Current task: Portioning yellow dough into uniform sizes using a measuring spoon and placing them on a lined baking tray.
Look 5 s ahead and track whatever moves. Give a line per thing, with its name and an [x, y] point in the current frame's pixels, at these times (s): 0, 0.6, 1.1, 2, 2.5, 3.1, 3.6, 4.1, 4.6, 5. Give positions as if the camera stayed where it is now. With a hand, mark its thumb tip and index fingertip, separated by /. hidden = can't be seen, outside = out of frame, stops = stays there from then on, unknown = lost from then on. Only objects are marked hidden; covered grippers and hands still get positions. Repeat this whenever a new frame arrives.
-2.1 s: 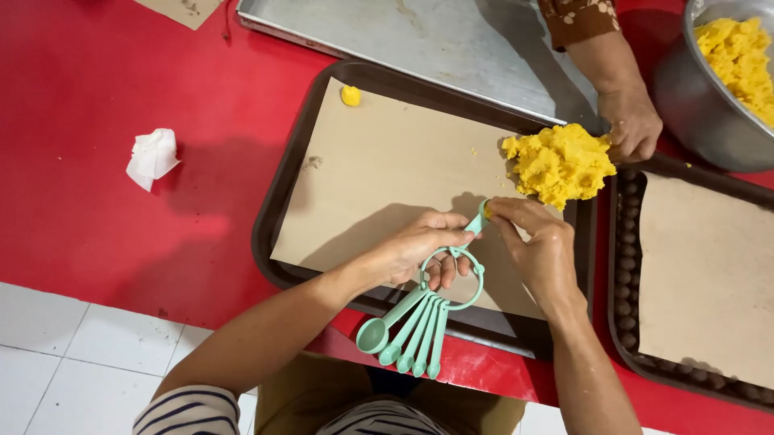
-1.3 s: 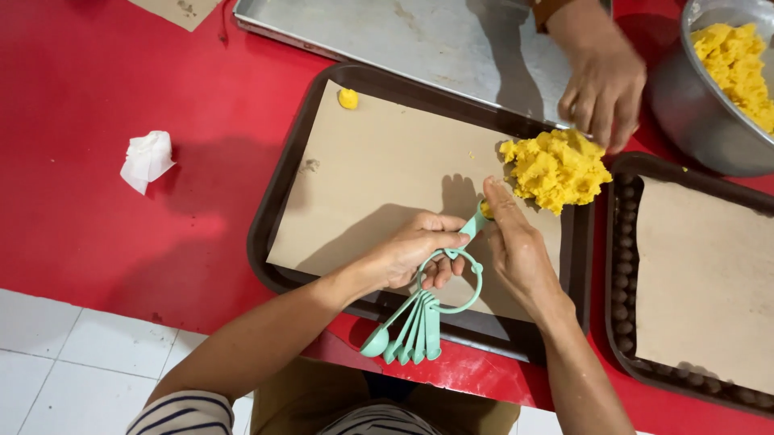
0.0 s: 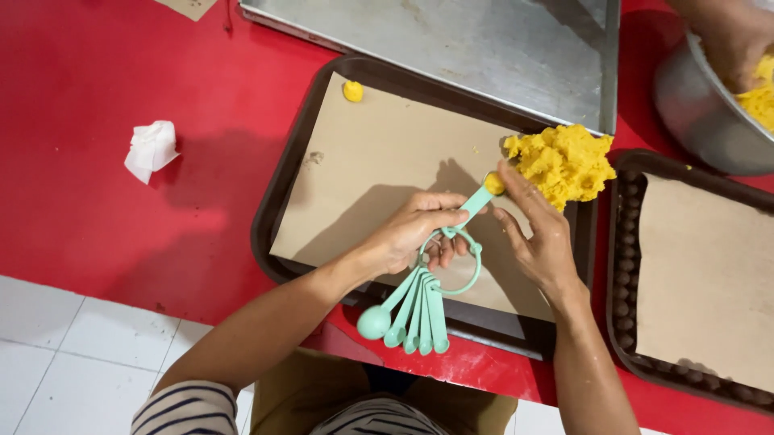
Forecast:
mint green measuring spoon set: [426, 273] [425, 268] [426, 268] [429, 270] [459, 266] [462, 231] [465, 229] [430, 276] [437, 288] [433, 280]
small yellow dough portion: [495, 184] [506, 201] [511, 207] [519, 204] hidden hidden hidden [515, 202] [505, 202] [498, 202]
left hand: [466, 213]/[479, 208] [457, 212]/[476, 217] [458, 212]/[479, 208] [476, 220]/[489, 204] [494, 270]/[486, 220] [459, 236]/[474, 207] [472, 234]/[471, 207] [473, 227]/[473, 223] [477, 232]/[476, 225] [462, 219]/[467, 215]
right hand: [496, 211]/[499, 169] [504, 211]/[506, 183] [510, 213]/[503, 189] [508, 221]/[513, 181] [529, 223]/[558, 208] [512, 210]/[547, 200] [506, 217]/[542, 196] [508, 215]/[521, 172] [498, 198]/[491, 185] [491, 216]/[491, 180]

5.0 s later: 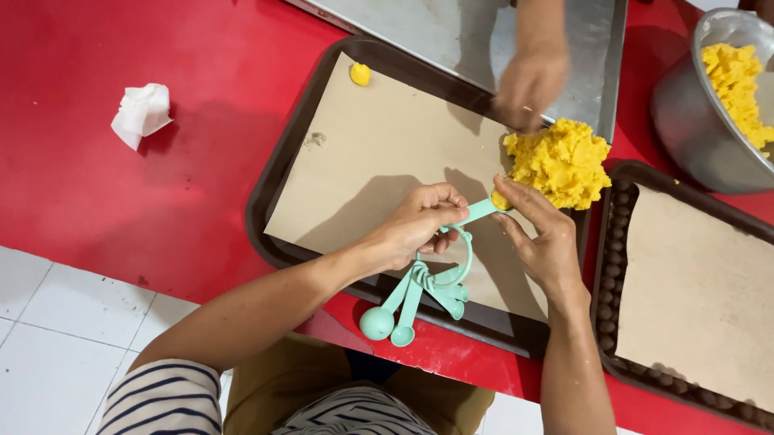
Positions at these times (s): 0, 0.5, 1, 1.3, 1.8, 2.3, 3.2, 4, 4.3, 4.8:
right hand: [492, 213]/[496, 177] [494, 219]/[509, 176] [484, 216]/[498, 166] [484, 219]/[488, 169] [493, 211]/[494, 200] [507, 204]/[500, 199] [518, 219]/[513, 178] [494, 201]/[486, 175] [487, 210]/[503, 162] [506, 202]/[507, 165]

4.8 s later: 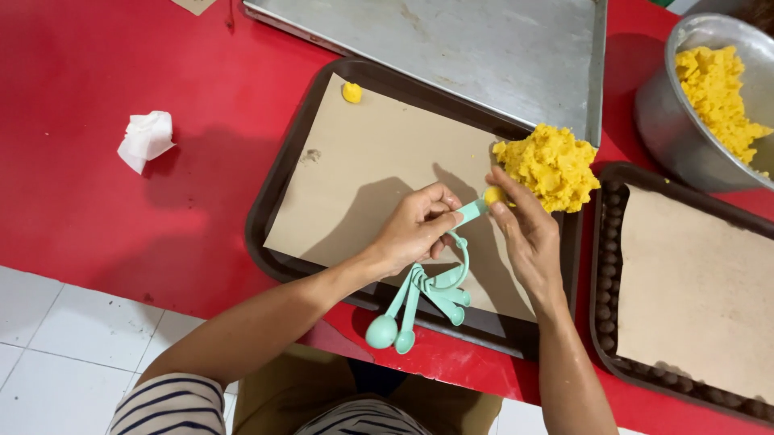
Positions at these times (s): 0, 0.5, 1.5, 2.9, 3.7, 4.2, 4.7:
small yellow dough portion: [493, 196] [496, 211] [498, 218] [490, 219] [476, 208] [477, 190] [382, 107]
left hand: [459, 214]/[460, 209] [466, 226]/[471, 232] [464, 228]/[468, 233] [459, 238]/[465, 244] [449, 228]/[454, 232] [452, 225]/[452, 229] [454, 235]/[454, 243]
right hand: [495, 205]/[494, 169] [491, 212]/[485, 184] [490, 223]/[480, 203] [484, 228]/[480, 204] [472, 216]/[467, 196] [471, 200]/[470, 175] [379, 108]/[375, 97]

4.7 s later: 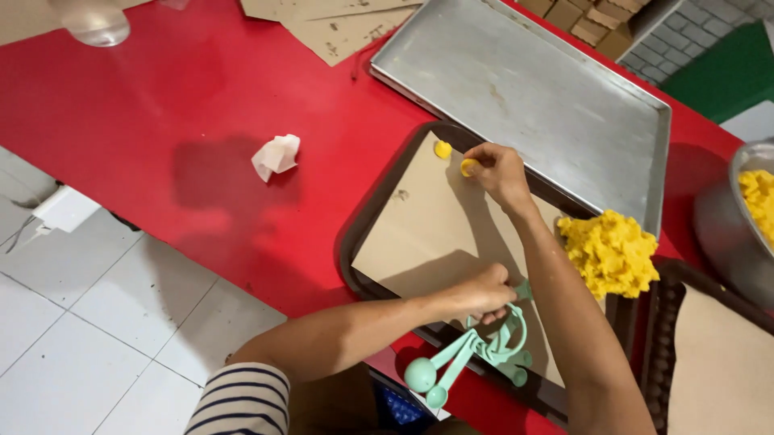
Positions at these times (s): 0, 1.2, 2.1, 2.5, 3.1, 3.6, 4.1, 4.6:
small yellow dough portion: hidden hidden hidden [651, 263] [550, 280] [541, 278] [551, 287] [549, 277]
left hand: [515, 293]/[511, 301] [518, 301]/[518, 306] [521, 291]/[522, 285] [524, 290]/[524, 286] [523, 285]/[525, 283] [523, 286]/[525, 284] [523, 296]/[525, 291] [526, 284]/[529, 285]
right hand: [465, 167]/[463, 157] [606, 244]/[635, 223] [626, 265]/[629, 246] [640, 269]/[650, 252] [552, 283]/[549, 269] [549, 285]/[542, 273] [554, 300]/[539, 268] [549, 290]/[542, 268]

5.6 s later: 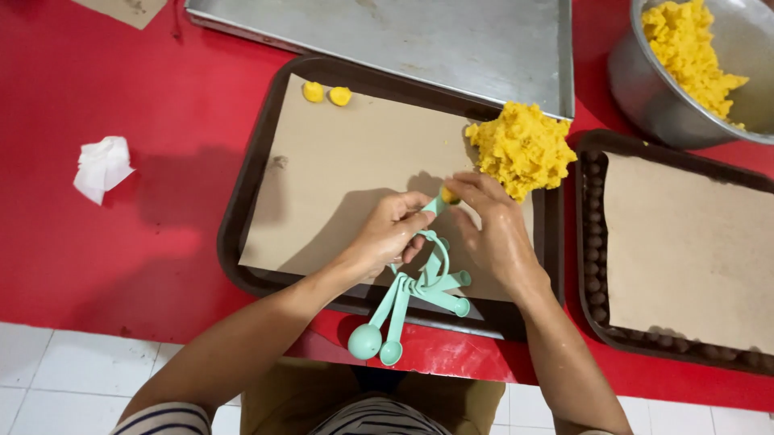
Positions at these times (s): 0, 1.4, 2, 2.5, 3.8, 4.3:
small yellow dough portion: [449, 193] [450, 191] [452, 190] [443, 187] [473, 206] [464, 192]
right hand: [453, 209]/[445, 182] [462, 194]/[452, 189] [538, 165]/[524, 139] [440, 194]/[442, 180] [432, 228]/[437, 215] [519, 164]/[523, 146]

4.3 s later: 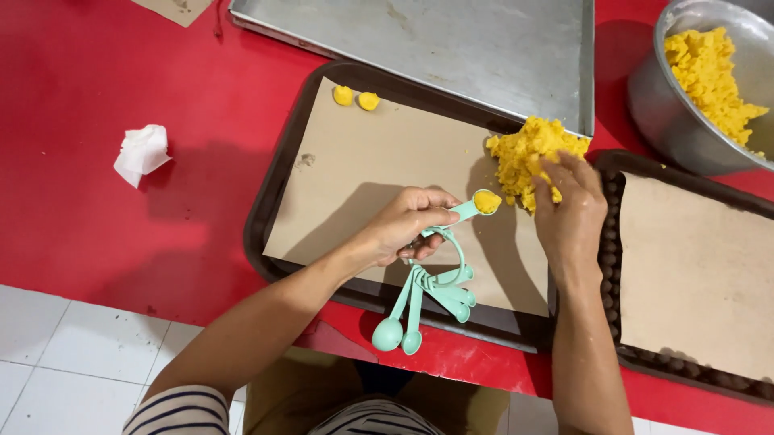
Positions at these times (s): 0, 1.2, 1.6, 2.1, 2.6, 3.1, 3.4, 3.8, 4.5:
small yellow dough portion: [486, 202] [470, 182] [472, 185] [468, 193] [468, 193] [477, 196] [475, 193] [481, 207] [489, 206]
left hand: [452, 217]/[460, 213] [448, 204]/[453, 197] [451, 209]/[455, 201] [452, 216]/[460, 205] [450, 213]/[454, 203] [451, 216]/[459, 207] [451, 217]/[459, 205] [457, 220]/[466, 214] [458, 223]/[467, 210]
right hand: [540, 179]/[546, 162] [478, 198]/[488, 146] [475, 197]/[482, 170] [473, 192]/[470, 183] [477, 195]/[470, 189] [538, 177]/[541, 150] [511, 176]/[514, 163] [473, 195]/[473, 186] [499, 192]/[468, 184]

